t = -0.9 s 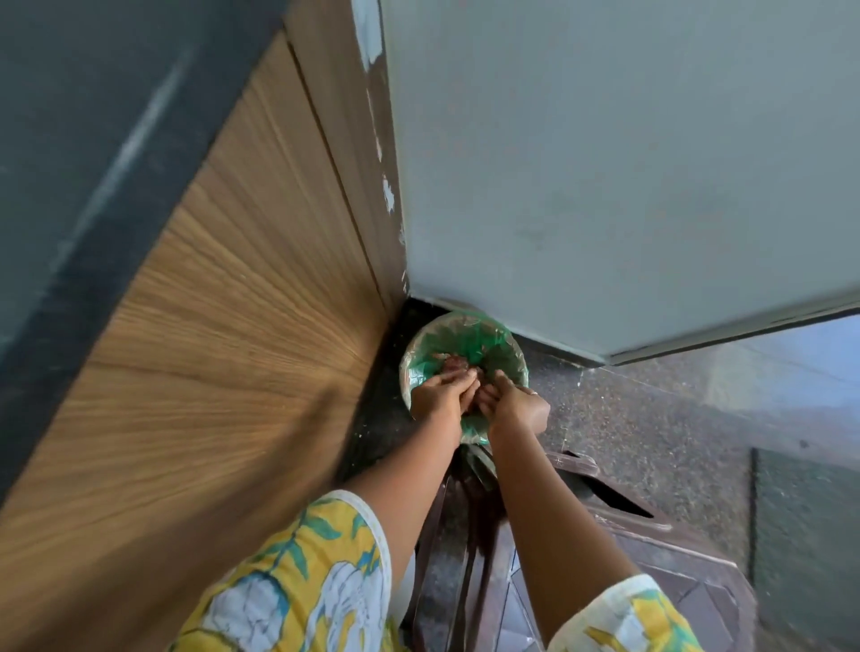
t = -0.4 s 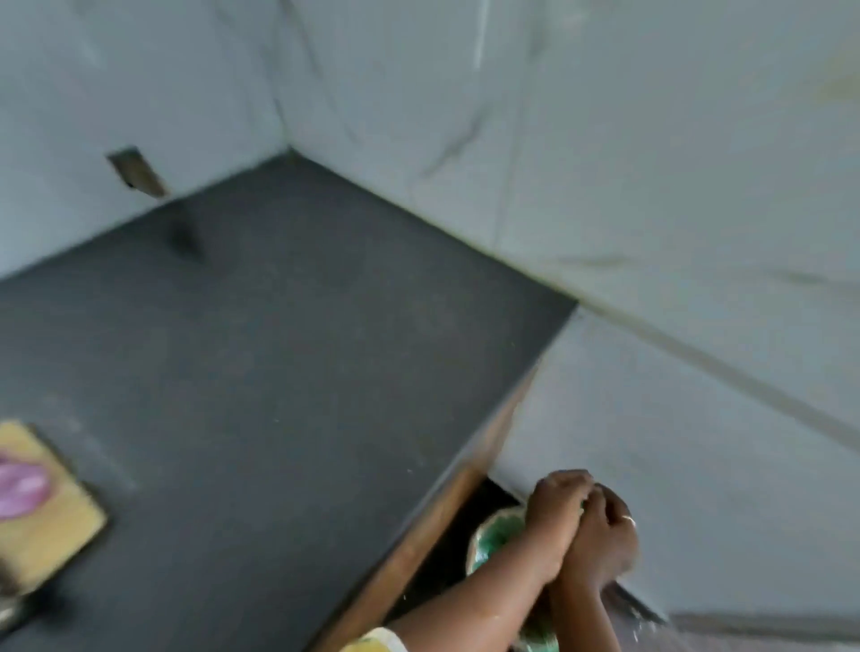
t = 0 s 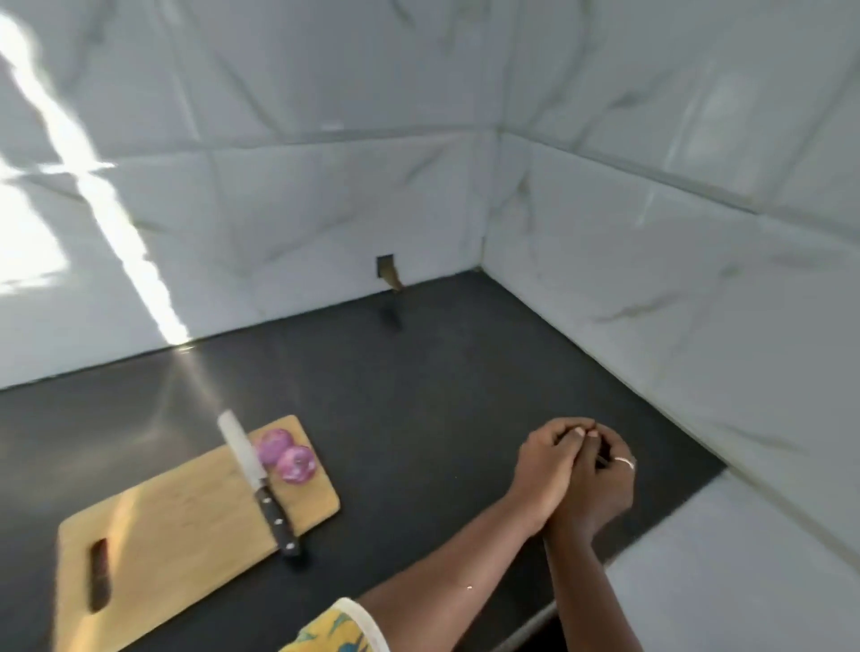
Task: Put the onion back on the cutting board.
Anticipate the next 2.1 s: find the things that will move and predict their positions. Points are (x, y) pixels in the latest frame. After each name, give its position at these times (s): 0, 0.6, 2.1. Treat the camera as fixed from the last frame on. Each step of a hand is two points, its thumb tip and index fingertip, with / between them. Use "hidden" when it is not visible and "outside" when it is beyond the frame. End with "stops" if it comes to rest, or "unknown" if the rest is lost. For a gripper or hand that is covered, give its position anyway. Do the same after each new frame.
peeled red onion: (297, 464) (296, 473) (218, 494)
left hand: (579, 436)/(597, 430) (272, 439)/(286, 405) (227, 502)/(216, 466)
right hand: (597, 438)/(593, 430) (278, 459)/(299, 419) (268, 486)/(274, 467)

